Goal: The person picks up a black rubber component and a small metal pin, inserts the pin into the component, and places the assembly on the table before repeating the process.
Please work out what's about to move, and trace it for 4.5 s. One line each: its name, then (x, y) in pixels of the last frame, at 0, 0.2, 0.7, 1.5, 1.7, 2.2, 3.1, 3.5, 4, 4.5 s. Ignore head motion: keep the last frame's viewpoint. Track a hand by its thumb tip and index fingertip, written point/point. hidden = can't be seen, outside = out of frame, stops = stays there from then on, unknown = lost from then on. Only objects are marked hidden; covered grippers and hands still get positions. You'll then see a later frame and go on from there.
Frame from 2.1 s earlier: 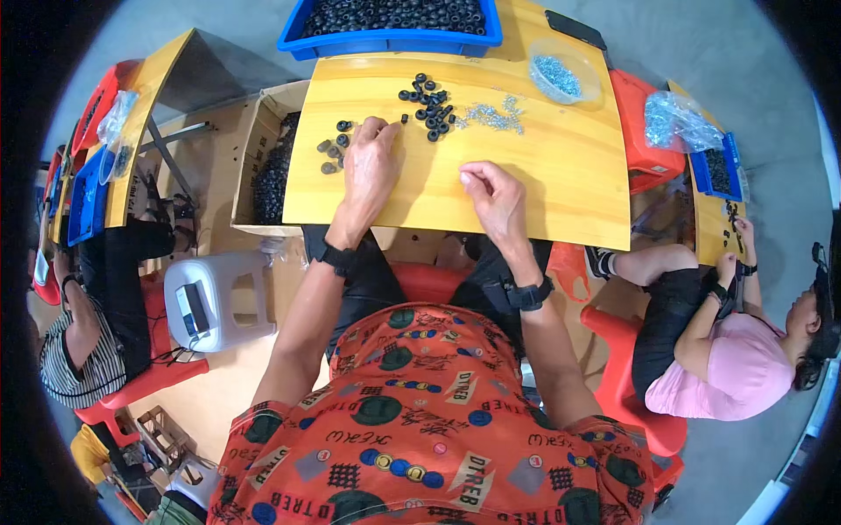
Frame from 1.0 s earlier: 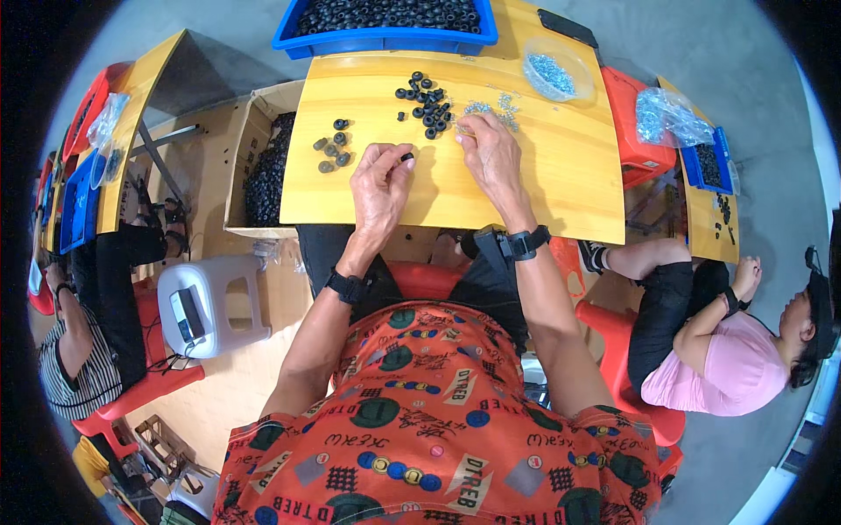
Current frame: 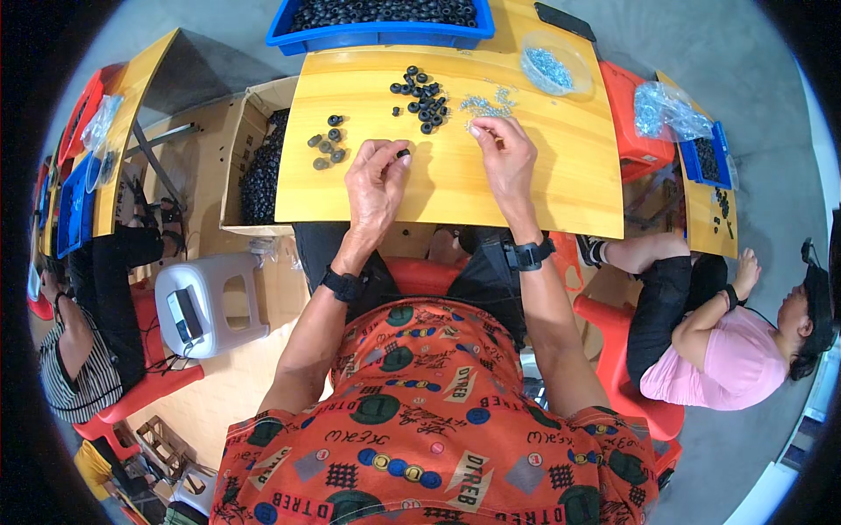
black rubber ring: (403, 154) (403, 153) (391, 146) hidden hidden hidden (421, 156) (411, 169) (417, 171) (421, 177)
small metal pin: hidden hidden hidden (459, 139) (455, 140) (459, 139) (467, 137) (444, 169) (427, 173) (426, 179)
left hand: (404, 163)/(404, 149) (404, 162)/(404, 148) (393, 156)/(397, 145) (446, 144)/(447, 140) (444, 144)/(447, 139) (444, 139)/(450, 147) (420, 171)/(416, 148) (414, 184)/(407, 161) (416, 187)/(416, 167) (418, 189)/(414, 175)
right hand: (475, 133)/(476, 128) (479, 139)/(478, 125) (455, 140)/(454, 128) (456, 147)/(462, 135) (455, 145)/(460, 135) (456, 151)/(458, 137) (470, 148)/(470, 138) (450, 181)/(447, 171) (436, 184)/(430, 176) (433, 184)/(432, 179)

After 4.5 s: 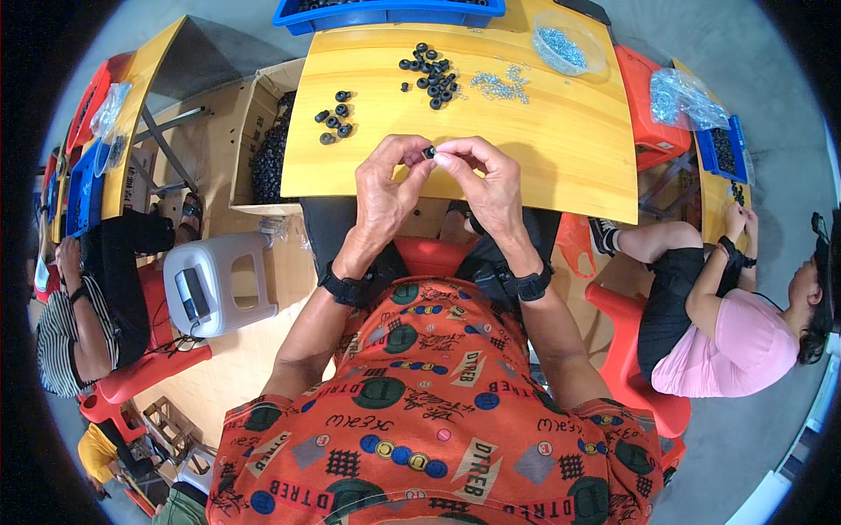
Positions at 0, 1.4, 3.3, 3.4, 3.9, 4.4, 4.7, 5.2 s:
black rubber ring: (428, 152) (399, 136) (429, 149) (429, 149) (429, 152) (431, 143) (430, 150) (425, 169)
small black insert: (405, 87) hidden (436, 148) (436, 148) (436, 151) (440, 144) (440, 150) hidden
left hand: (426, 165)/(422, 150) (400, 148)/(396, 134) (426, 161)/(429, 143) (423, 161)/(429, 143) (421, 162)/(429, 147) (426, 161)/(428, 139) (426, 164)/(428, 144) (414, 177)/(425, 159)
right hand: (440, 159)/(440, 155) (408, 98)/(404, 92) (445, 149)/(441, 150) (444, 149)/(440, 151) (443, 148)/(434, 149) (450, 143)/(436, 136) (449, 149)/(438, 137) (437, 165)/(432, 153)

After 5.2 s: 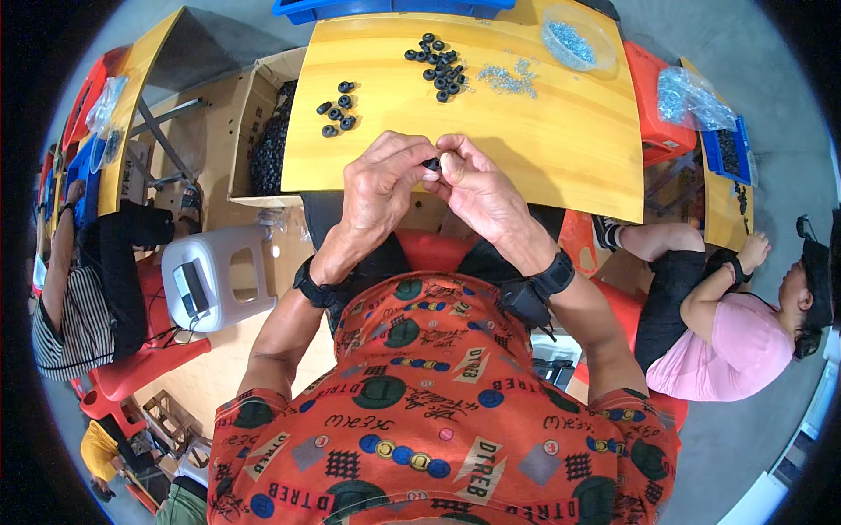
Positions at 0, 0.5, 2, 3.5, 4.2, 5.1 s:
black rubber ring: (431, 164) (426, 179) (328, 92) hidden hidden hidden
left hand: (420, 173)/(432, 154) (422, 188)/(432, 167) (325, 101)/(323, 84) outside outside outside
right hand: (444, 161)/(438, 148) (445, 174)/(438, 165) (453, 146)/(451, 142) (446, 162)/(445, 157) (439, 164)/(439, 158) (439, 161)/(439, 156)

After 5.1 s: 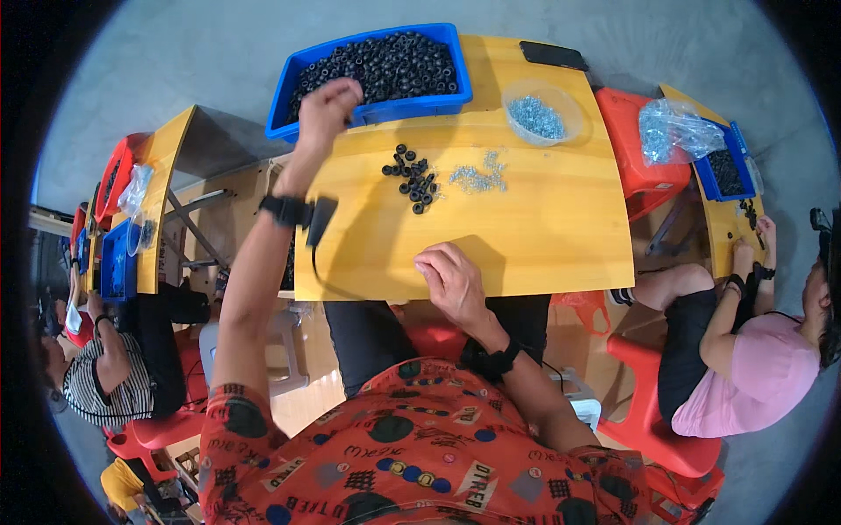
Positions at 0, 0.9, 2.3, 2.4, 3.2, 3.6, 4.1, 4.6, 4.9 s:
handful of black rubber rings: (344, 108) (387, 198) (399, 203) stops
black rubber ring: hidden hidden (397, 239) (397, 239) (397, 241) (393, 237) (400, 246) (410, 260) (404, 249)
small metal pin: hidden hidden hidden hidden hidden (433, 242) (404, 250) (414, 261) hidden
left hand: (356, 95)/(360, 96) (378, 188)/(382, 176) (365, 225)/(357, 205) (360, 231)/(355, 213) (398, 251)/(396, 237) (395, 256)/(389, 233) (401, 263)/(397, 240) (406, 271)/(408, 255) (413, 278)/(418, 263)
right hand: (422, 267)/(421, 263) (424, 264)/(424, 261) (461, 251)/(461, 245) (468, 249)/(468, 244) (466, 203)/(465, 199) (438, 250)/(437, 244) (409, 257)/(407, 250) (415, 265)/(418, 260) (416, 266)/(421, 262)

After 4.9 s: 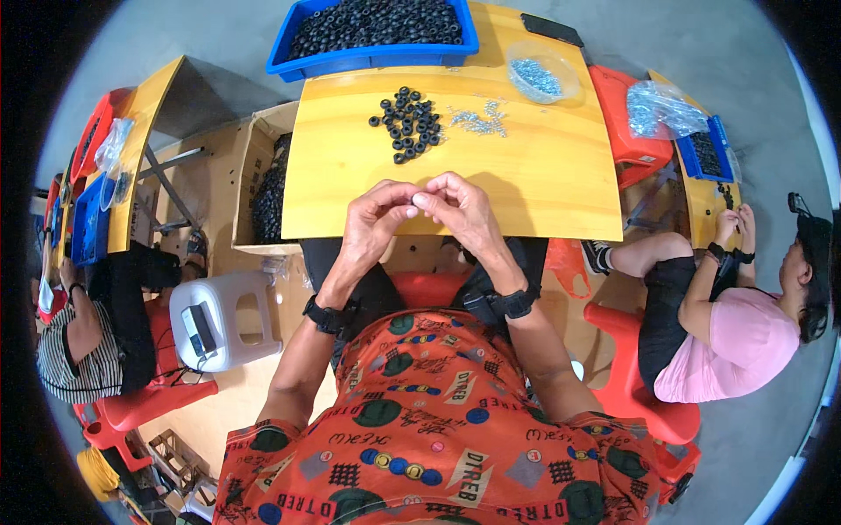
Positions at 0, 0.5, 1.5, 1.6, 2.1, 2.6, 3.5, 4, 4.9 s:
black rubber ring: (403, 185) (392, 171) (391, 174) (394, 172) (406, 184) (408, 188) (415, 204) (415, 206) (354, 180)
small black insert: hidden hidden (434, 131) (432, 146) (422, 182) (416, 188) (422, 203) (421, 206) (360, 180)
left hand: (412, 213)/(419, 198) (391, 183)/(388, 166) (392, 188)/(389, 172) (394, 187)/(392, 168) (405, 198)/(402, 177) (409, 202)/(407, 182) (409, 214)/(416, 197) (410, 219)/(420, 201) (351, 195)/(352, 177)
right hand: (417, 200)/(421, 199) (449, 148)/(449, 144) (436, 138)/(435, 135) (436, 155)/(434, 149) (428, 190)/(424, 182) (421, 195)/(419, 188) (424, 201)/(414, 182) (423, 210)/(414, 179) (429, 202)/(422, 189)

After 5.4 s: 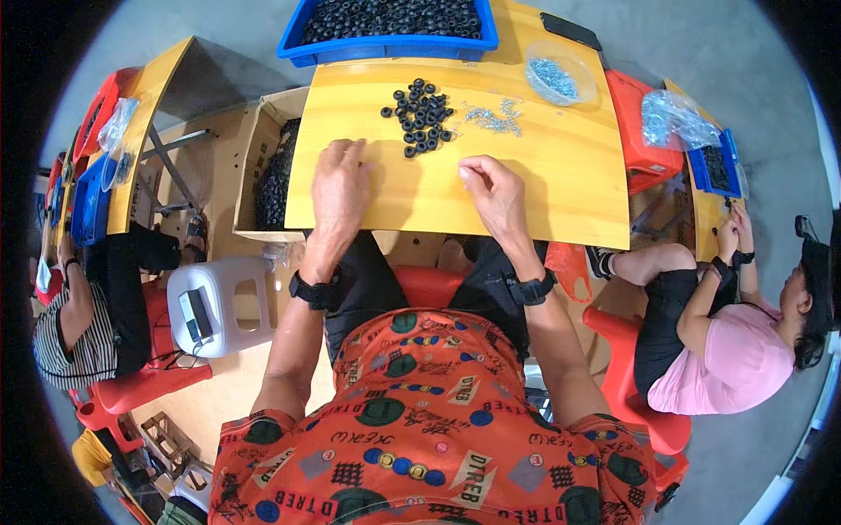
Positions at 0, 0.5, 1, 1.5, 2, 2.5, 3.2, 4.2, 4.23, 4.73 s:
black rubber ring: hidden hidden (405, 152) (405, 152) (410, 152) (422, 170) (418, 170) (421, 181) (421, 181) (427, 184)
small metal pin: hidden hidden hidden hidden hidden (458, 164) (436, 175) hidden hidden hidden
left hand: (362, 167)/(360, 145) (400, 164)/(402, 149) (376, 166)/(378, 150) (276, 153)/(276, 141) (407, 161)/(403, 146) (420, 181)/(421, 162) (407, 172)/(421, 158) (415, 176)/(431, 185) (415, 176)/(431, 186) (420, 179)/(427, 176)
right hand: (462, 174)/(461, 169) (461, 138)/(459, 134) (467, 148)/(468, 146) (474, 171)/(474, 169) (474, 173)/(475, 168) (464, 173)/(464, 166) (442, 182)/(439, 177) (427, 188)/(428, 181) stops

